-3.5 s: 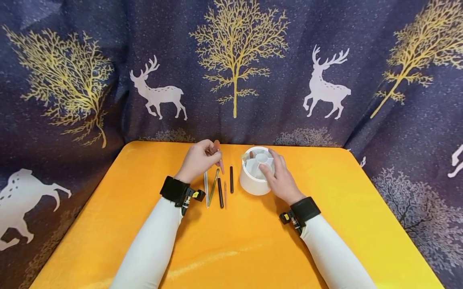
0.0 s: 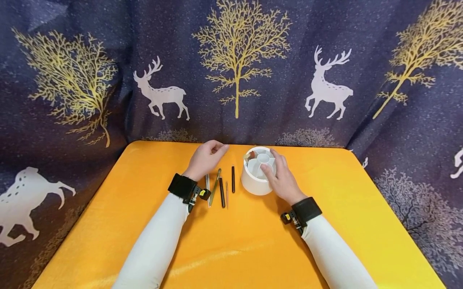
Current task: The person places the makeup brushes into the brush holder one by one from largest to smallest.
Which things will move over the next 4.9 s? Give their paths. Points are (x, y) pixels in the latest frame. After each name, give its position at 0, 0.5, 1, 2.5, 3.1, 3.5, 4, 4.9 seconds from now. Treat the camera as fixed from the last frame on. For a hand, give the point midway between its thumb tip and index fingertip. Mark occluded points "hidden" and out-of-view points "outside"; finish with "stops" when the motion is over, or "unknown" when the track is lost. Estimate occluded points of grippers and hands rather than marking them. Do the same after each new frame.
left hand: (225, 147) (218, 150) (212, 155) (205, 179) stops
right hand: (267, 158) (267, 158) (267, 158) (272, 157) (276, 155) (273, 155) (271, 155) (266, 159)

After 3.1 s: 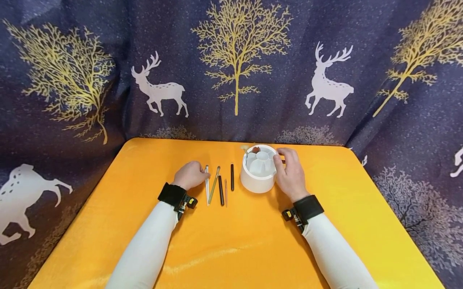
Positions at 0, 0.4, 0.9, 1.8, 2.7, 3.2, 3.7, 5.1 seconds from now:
right hand: (276, 153) (273, 153) (271, 153) (266, 157) stops

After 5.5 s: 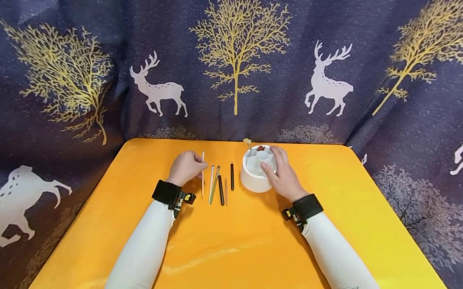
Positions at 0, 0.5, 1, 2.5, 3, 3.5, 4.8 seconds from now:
thin white makeup brush: (203, 175) (206, 165) (213, 155) (232, 141) (236, 139) (241, 142) (243, 160)
left hand: (203, 165) (205, 156) (209, 147) (226, 133) (231, 132) (237, 134) (231, 144)

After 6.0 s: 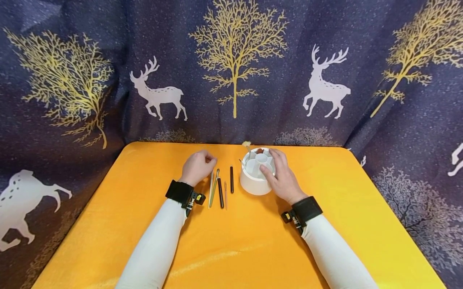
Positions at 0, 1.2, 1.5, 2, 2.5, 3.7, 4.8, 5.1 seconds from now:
white makeup brush with dark tip: (211, 186) (211, 186) (211, 186) (211, 186) (209, 186) (212, 165) (215, 150) (217, 148)
left hand: (214, 160) (212, 181) (211, 182) (210, 182) (212, 182) (211, 157) (209, 144) (210, 141)

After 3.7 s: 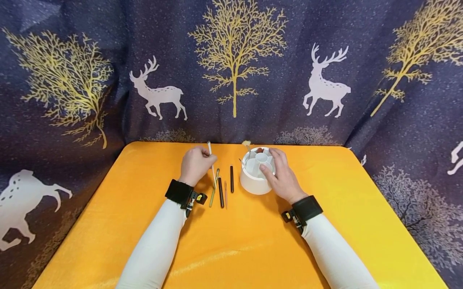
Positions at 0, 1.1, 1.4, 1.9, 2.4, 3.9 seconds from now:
white makeup brush with dark tip: (212, 165) (215, 150) (216, 147) (219, 145) (224, 142) (239, 144)
left hand: (210, 156) (209, 143) (210, 140) (213, 138) (217, 136) (236, 138)

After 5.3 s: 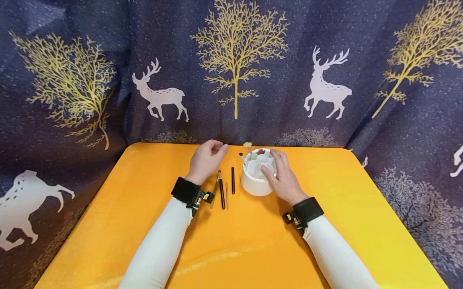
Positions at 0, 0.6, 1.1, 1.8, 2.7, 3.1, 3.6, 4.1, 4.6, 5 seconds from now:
slim gold makeup brush: (216, 189) (216, 189) (216, 189) (216, 189) (216, 189) (215, 188) (214, 186) (215, 182) (216, 172) (217, 163)
left hand: (224, 146) (219, 155) (217, 166) (215, 181) (213, 186) (214, 184) (214, 183) (215, 181) (214, 168) (215, 160)

